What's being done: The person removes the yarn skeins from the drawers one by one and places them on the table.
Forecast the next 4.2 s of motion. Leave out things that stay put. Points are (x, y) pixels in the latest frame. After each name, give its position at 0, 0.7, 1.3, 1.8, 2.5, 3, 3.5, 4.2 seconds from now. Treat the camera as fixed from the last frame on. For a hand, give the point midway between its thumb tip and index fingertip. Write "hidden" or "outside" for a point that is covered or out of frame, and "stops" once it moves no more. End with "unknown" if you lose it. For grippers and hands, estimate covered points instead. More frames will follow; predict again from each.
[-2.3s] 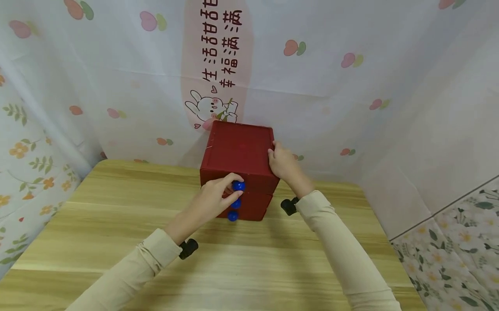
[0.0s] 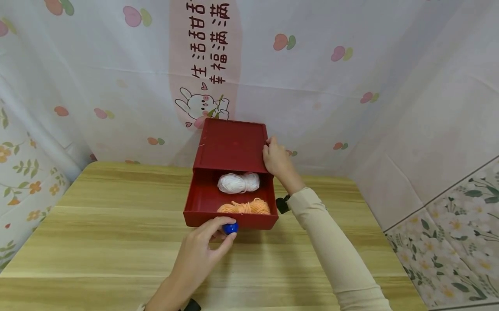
white yarn skein: (239, 183) (239, 183) (239, 183) (242, 192) (242, 193) (239, 189) (205, 185) (147, 197)
left hand: (237, 232) (233, 235) (233, 195) (238, 186) (238, 194) (234, 189) (197, 189) (141, 205)

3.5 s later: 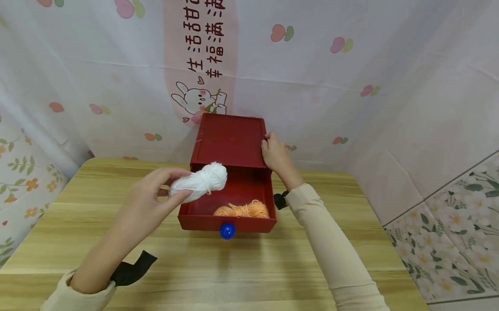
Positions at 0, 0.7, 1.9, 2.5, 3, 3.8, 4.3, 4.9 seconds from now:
white yarn skein: (199, 182) (141, 194) (159, 221) (161, 221) (159, 217) stops
left hand: (193, 186) (137, 202) (159, 232) (161, 231) (160, 216) (215, 200) (234, 198) (241, 205)

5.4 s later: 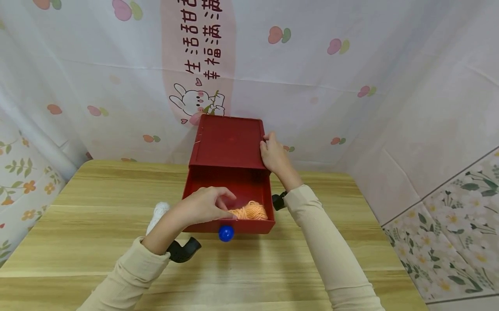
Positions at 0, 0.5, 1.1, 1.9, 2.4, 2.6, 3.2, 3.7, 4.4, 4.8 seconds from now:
orange yarn skein: (245, 213) (245, 212) (243, 211) (230, 192) (206, 182) (197, 183) (168, 181) (136, 197) (138, 214) (143, 220)
left hand: (237, 210) (235, 218) (236, 213) (225, 193) (200, 182) (192, 181) (158, 179) (127, 195) (132, 212) (138, 223)

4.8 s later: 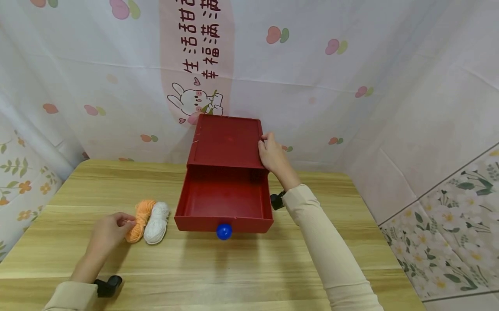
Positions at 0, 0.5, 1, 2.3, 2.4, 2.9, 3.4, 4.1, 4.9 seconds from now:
red top drawer with blue knob: (225, 205) (225, 205) (225, 205) (225, 205) (225, 205) (225, 204) (226, 197) (227, 181) (226, 177)
left hand: (135, 223) (136, 224) (135, 224) (229, 237) (231, 235) (230, 233) (232, 220) (233, 186) (232, 182)

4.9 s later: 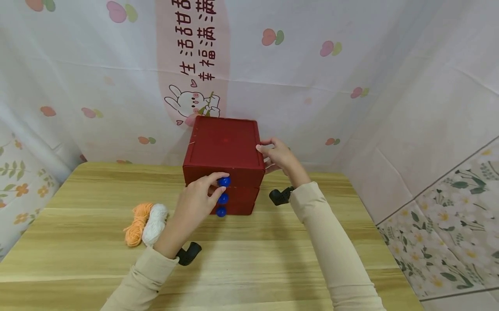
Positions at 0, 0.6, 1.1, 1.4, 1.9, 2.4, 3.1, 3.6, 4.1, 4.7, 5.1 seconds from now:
red middle drawer with blue knob: (224, 196) (224, 196) (222, 196) (222, 196) (222, 199) (222, 202) (222, 209) (222, 215) (221, 220) stops
left hand: (229, 182) (220, 200) (228, 201) (228, 201) (227, 204) (227, 215) (226, 227) (227, 237) (225, 247) (223, 246) (212, 219)

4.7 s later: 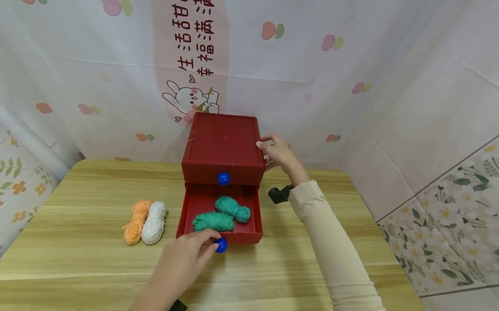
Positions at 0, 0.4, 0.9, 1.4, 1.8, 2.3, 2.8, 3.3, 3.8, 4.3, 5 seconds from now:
green yarn skein: (214, 222) (214, 222) (217, 223) (218, 225) (214, 221) (182, 207) (117, 210) (111, 223) (118, 224) stops
left hand: (222, 244) (211, 217) (221, 223) (221, 228) (219, 220) (185, 202) (118, 203) (109, 216) (116, 218) (116, 209) (202, 210)

